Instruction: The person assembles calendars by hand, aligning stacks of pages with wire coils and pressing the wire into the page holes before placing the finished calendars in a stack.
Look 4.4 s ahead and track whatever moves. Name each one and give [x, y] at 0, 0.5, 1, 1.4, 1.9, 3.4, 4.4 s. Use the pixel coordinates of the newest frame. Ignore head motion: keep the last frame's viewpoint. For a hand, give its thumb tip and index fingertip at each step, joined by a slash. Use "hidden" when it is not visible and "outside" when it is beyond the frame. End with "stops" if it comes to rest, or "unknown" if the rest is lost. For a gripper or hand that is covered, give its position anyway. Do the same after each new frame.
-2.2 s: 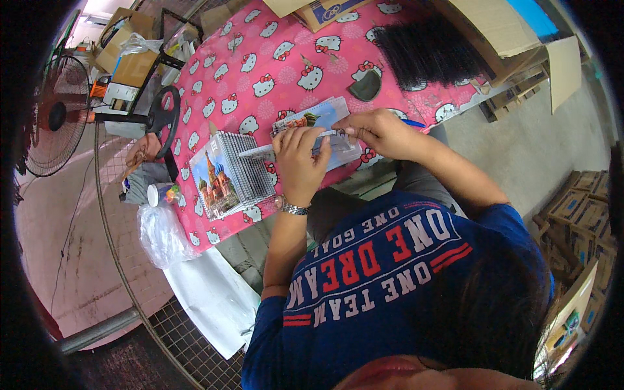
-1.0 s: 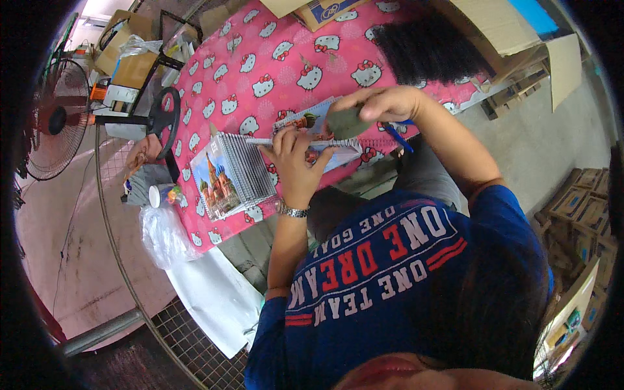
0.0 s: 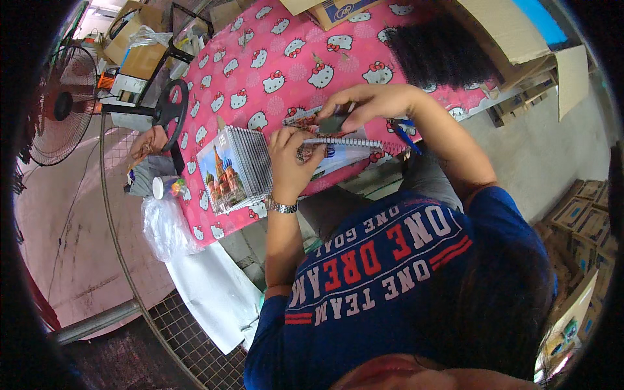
cathedral picture calendar: [327, 150] [327, 151] [332, 149] [334, 147] [334, 144] [325, 107] [230, 170]
dark green rubber pad: [332, 124] [322, 128] [311, 128] [310, 125] [298, 125] [372, 86] [372, 86]
blue-handled pliers: [403, 132] [403, 132] [403, 132] hidden hidden [302, 159] [413, 120]
black wire coil: [359, 143] [369, 143] [355, 141] [351, 141] [340, 135] [309, 105] [237, 165]
left hand: [320, 149]/[310, 139] [301, 146]/[289, 135] [308, 146]/[296, 134] [309, 144]/[295, 131] [307, 140]/[294, 129] [285, 147]/[282, 140] [215, 156]/[206, 143]
right hand: [349, 132]/[322, 126] [331, 133]/[308, 128] [327, 133]/[306, 127] [318, 124]/[296, 124] [308, 128]/[298, 128] [313, 161]/[300, 143] [420, 51]/[423, 41]

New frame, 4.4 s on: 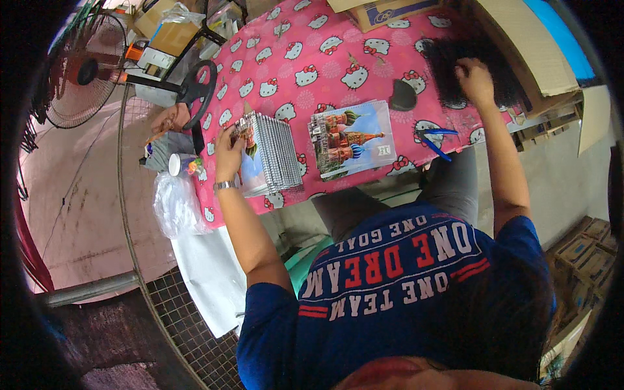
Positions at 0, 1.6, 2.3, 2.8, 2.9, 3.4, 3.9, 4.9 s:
cathedral picture calendar: [353, 139] [330, 132] [324, 137] [329, 134] stops
black wire coil: hidden [415, 96] [366, 126] [374, 129] [372, 130] [377, 141] [370, 133] [388, 131]
left hand: [240, 139]/[233, 125] [327, 136]/[334, 122] [359, 134]/[357, 125] [361, 136]/[359, 122] [363, 138]/[360, 125] [363, 143]/[360, 132] [360, 139]/[356, 128] [356, 142]/[341, 129]
right hand: [457, 69]/[460, 60] [413, 102]/[404, 90] [374, 130]/[364, 121] [379, 134]/[370, 115] [381, 135]/[369, 116] [382, 147]/[364, 123] [375, 141]/[364, 124] [402, 120]/[398, 103]

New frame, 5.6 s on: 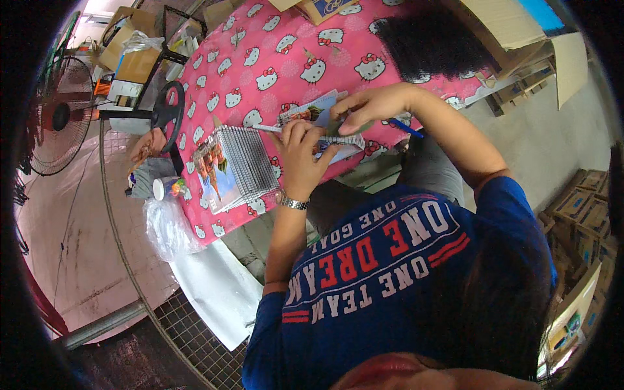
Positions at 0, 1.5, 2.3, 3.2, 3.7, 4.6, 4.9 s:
cathedral picture calendar: [314, 140] [318, 146] [315, 141] [298, 105] [303, 105] [213, 173] [216, 173]
dark green rubber pad: [333, 127] [313, 122] [282, 123] [355, 72] stops
blue-handled pliers: [403, 127] hidden hidden [396, 119] [290, 152] [393, 114] [393, 114]
black wire coil: [346, 140] [342, 137] [317, 131] [291, 100] [294, 101] [234, 161] [232, 165]
left hand: [338, 148]/[322, 134] [317, 144]/[296, 128] [286, 138]/[276, 131] [274, 134]/[273, 131] [279, 148]/[274, 135] [208, 204]/[203, 201] [208, 207]/[203, 205]
right hand: [349, 130]/[338, 129] [310, 131]/[304, 129] [285, 121]/[284, 126] [391, 128]/[388, 110] [299, 158]/[286, 143] [404, 50]/[407, 42] [414, 44]/[418, 38]

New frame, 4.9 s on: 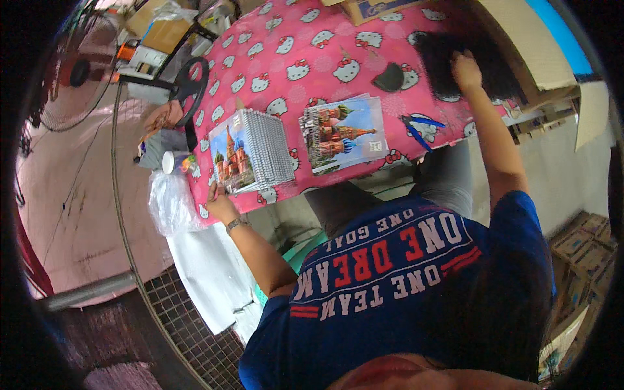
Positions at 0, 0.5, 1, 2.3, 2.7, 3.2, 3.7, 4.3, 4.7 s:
dark green rubber pad: [389, 78] [389, 78] [389, 78] [389, 78] [389, 78] [389, 78] [384, 80] [383, 121] [380, 127]
black wire coil: hidden hidden [429, 51] [366, 118] [367, 119] [367, 117] [381, 128] [386, 140] [379, 143]
left hand: [218, 185]/[212, 182] [341, 111]/[340, 100] [324, 122]/[327, 109] [354, 121]/[346, 113] [354, 123]/[348, 114] [360, 129]/[354, 117] [356, 136]/[341, 122] [366, 137]/[350, 123] [365, 144]/[349, 128]
right hand: [449, 61]/[454, 56] [434, 60]/[438, 58] [424, 60]/[419, 50] [372, 127]/[363, 115] [369, 130]/[365, 117] [371, 127]/[364, 103] [382, 94]/[380, 75] [390, 127]/[376, 125] [383, 133]/[368, 126]

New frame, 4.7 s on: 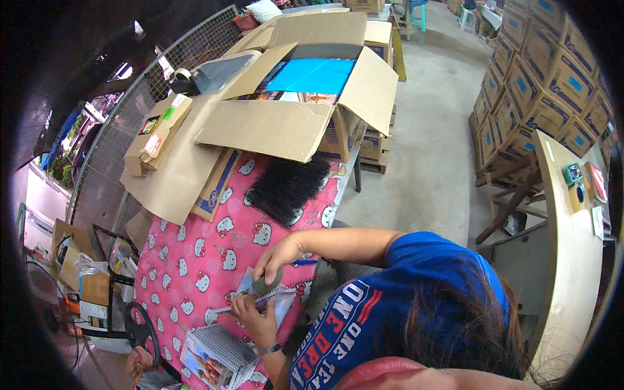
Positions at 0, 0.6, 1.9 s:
dark green rubber pad: [265, 284] [255, 290] [244, 299]
left hand: [273, 299]/[255, 298] [273, 301]/[251, 297] [262, 308]/[241, 306]
right hand: [269, 286]/[260, 289] [266, 290]/[260, 291] [250, 298]/[247, 299]

